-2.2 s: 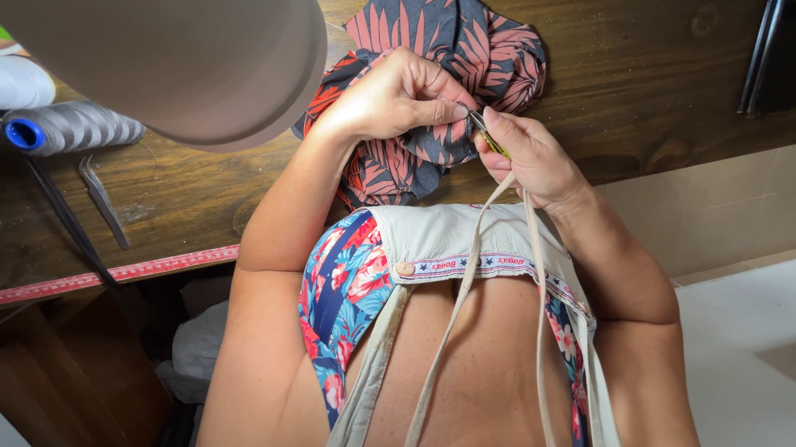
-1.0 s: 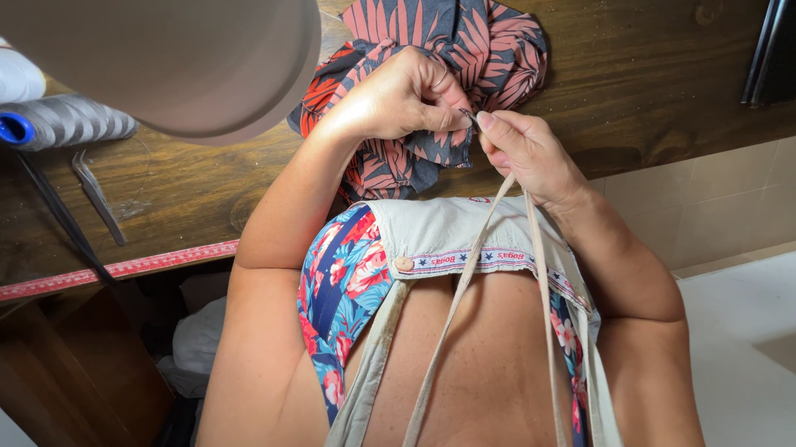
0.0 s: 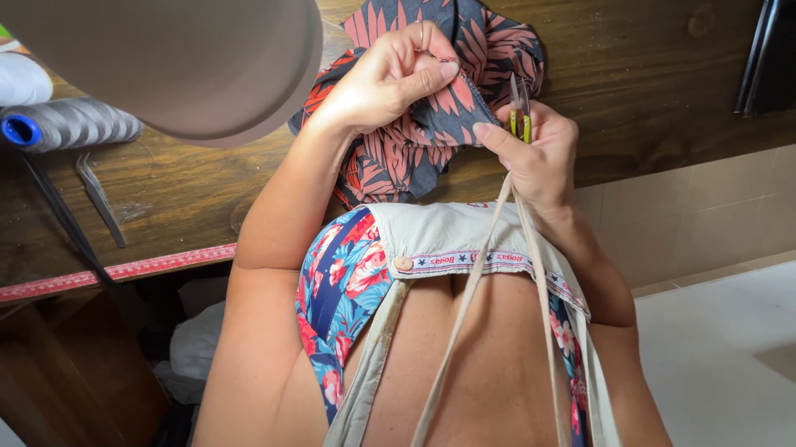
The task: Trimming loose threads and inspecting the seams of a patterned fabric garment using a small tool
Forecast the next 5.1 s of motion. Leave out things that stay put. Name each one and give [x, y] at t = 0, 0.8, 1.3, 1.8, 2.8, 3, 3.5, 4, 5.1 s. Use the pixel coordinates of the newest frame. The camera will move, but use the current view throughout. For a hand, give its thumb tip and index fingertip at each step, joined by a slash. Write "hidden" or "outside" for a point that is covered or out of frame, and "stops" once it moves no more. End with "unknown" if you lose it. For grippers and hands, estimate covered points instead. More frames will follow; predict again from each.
pink and gray leaf-print garment: [438, 106] [442, 93] [441, 92] [439, 92] [442, 88] [443, 89] [443, 89] [442, 95] [415, 128]
left hand: [453, 68]/[445, 70] [476, 101]/[467, 87] [473, 100]/[455, 66] [467, 105]/[449, 64] [479, 109]/[456, 63] [481, 110]/[459, 64] [475, 103]/[469, 105] [476, 97]/[478, 93] [486, 71]/[439, 69]
right hand: [479, 124]/[499, 127] [492, 109]/[497, 95] [507, 126]/[501, 133] [501, 127]/[496, 133] [493, 131]/[498, 112] [500, 109]/[497, 121] [504, 109]/[496, 117] [498, 109]/[502, 116] [393, 118]/[394, 95]

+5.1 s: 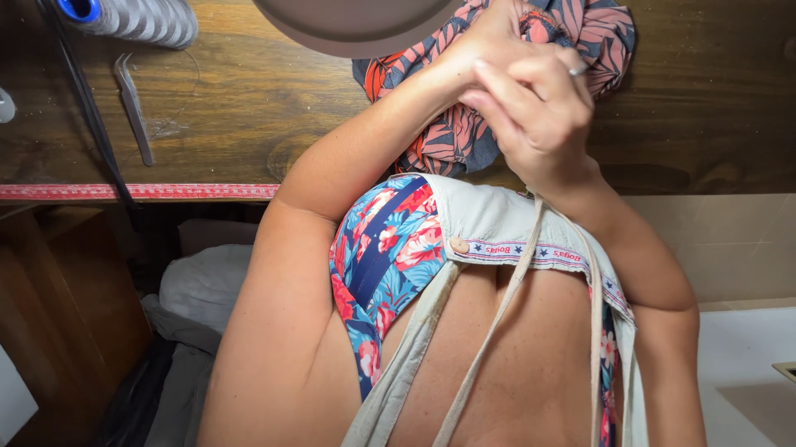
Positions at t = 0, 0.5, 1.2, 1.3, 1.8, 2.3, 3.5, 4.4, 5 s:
pink and gray leaf-print garment: [479, 106] [472, 113] [489, 100] [491, 99] [517, 90] [520, 83] [522, 68] [529, 79] [519, 75]
yellow thread snips: hidden hidden [533, 168] [533, 168] [533, 168] [595, 147] [626, 79] [574, 190] [574, 190]
left hand: [571, 58]/[524, 47] [542, 46]/[520, 42] [538, 48]/[524, 48] [538, 62]/[518, 47] [575, 76]/[549, 69] [571, 71]/[572, 62] [569, 81]/[569, 77] [568, 16]/[573, 25] outside
right hand: [470, 91]/[480, 65] [458, 69]/[464, 67] [508, 51]/[486, 54] [515, 55]/[488, 51] [618, 49]/[600, 81] [571, 144]/[573, 141] [605, 88]/[601, 101] [614, 66]/[604, 67] [544, 65]/[551, 51]

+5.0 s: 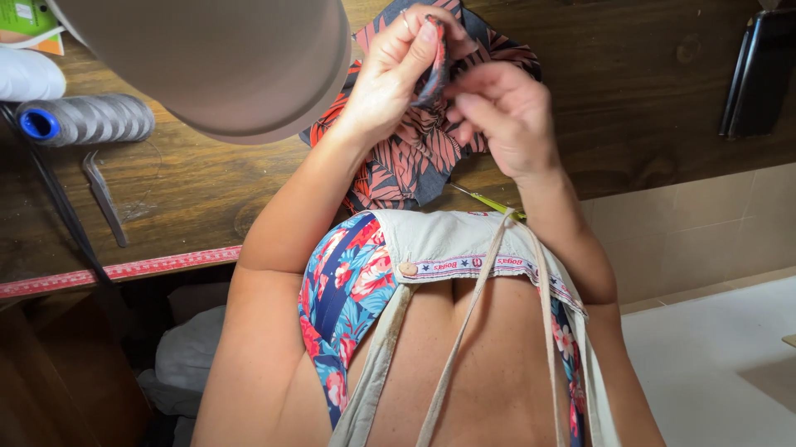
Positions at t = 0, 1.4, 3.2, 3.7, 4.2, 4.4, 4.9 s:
pink and gray leaf-print garment: [429, 112] [435, 89] [451, 76] [448, 82] [447, 86] stops
left hand: [435, 29]/[458, 37] outside [414, 50]/[412, 51] [437, 55]/[429, 52] [456, 51]/[468, 21] [459, 41]/[474, 19] [499, 199]/[462, 167]
right hand: [459, 99]/[462, 86] [540, 69]/[550, 73] [549, 11]/outside [505, 23]/outside [513, 34]/outside [483, 68]/[473, 29] [476, 37]/[477, 23]

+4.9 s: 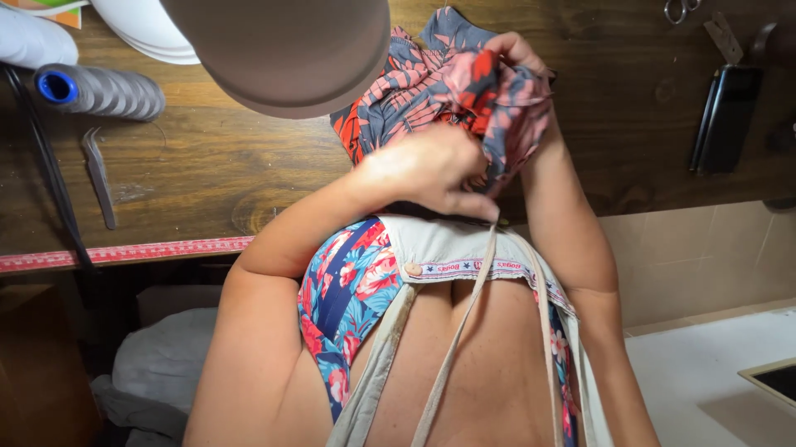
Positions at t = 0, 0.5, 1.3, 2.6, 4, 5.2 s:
pink and gray leaf-print garment: [448, 99] [468, 115] [448, 125] [442, 128] [449, 118] [457, 122]
yellow thread snips: [474, 204] [474, 204] [474, 204] [474, 204] [487, 104] [504, 115]
left hand: [498, 209]/[463, 177] [463, 64]/[451, 73] [476, 84]/[453, 95] [486, 109]/[469, 123] [467, 73]/[440, 86] [481, 89]/[451, 104]
right hand: [481, 59]/[481, 46] [530, 72]/[524, 62] [528, 54]/[520, 72] [493, 55]/[493, 70] [486, 108]/[492, 116] [493, 112]/[508, 133]

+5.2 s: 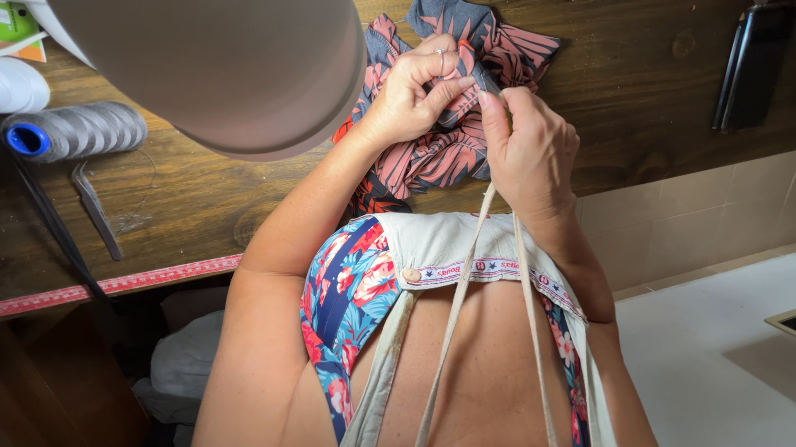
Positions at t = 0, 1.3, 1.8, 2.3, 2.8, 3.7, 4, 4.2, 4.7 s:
pink and gray leaf-print garment: [448, 112] [447, 114] [447, 115] [450, 116] [447, 115] [426, 97] [416, 112] [415, 118] [424, 112]
yellow thread snips: [498, 102] [510, 133] hidden hidden hidden [425, 109] hidden hidden hidden
left hand: [471, 74]/[440, 93] [479, 84]/[449, 99] [481, 89]/[456, 104] [482, 92]/[464, 105] [481, 93]/[458, 106] [393, 72]/[410, 42] [373, 74]/[389, 45] [375, 77]/[391, 50] [352, 132]/[367, 114]
right hand: [487, 97]/[505, 118] [509, 96]/[484, 128] [495, 105]/[489, 125] [496, 111]/[502, 133] [496, 108]/[488, 134] [427, 72]/[406, 110] [422, 75]/[412, 107] [420, 75]/[412, 108] [442, 79]/[423, 91]

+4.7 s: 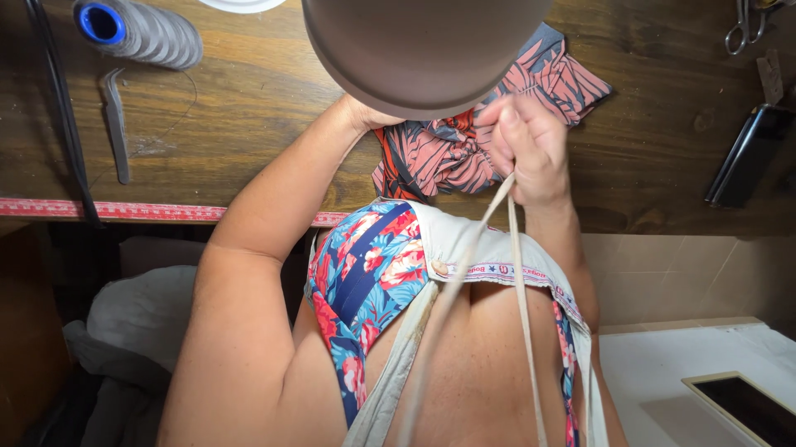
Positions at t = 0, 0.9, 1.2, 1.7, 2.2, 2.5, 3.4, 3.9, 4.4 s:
pink and gray leaf-print garment: [466, 127] [472, 125] [472, 129] [472, 125] [482, 117] stops
yellow thread snips: hidden [534, 100] [529, 103] [521, 118] [511, 156] [511, 157] [502, 156] [504, 164] [509, 167]
left hand: [393, 128]/[409, 113] [386, 143]/[402, 139] [421, 129]/[434, 129] [472, 112]/[479, 120] [474, 113]/[468, 124] [474, 118]/[459, 129] [473, 118]/[454, 128] [473, 122]/[464, 126] [475, 127]/[440, 121]
right hand: [504, 102]/[480, 108] [510, 85]/[512, 93] [507, 88]/[510, 97] [496, 113]/[496, 109] [515, 125]/[483, 160] [511, 122]/[481, 160] [493, 120]/[480, 158] [496, 124]/[481, 163] [502, 129]/[482, 165]

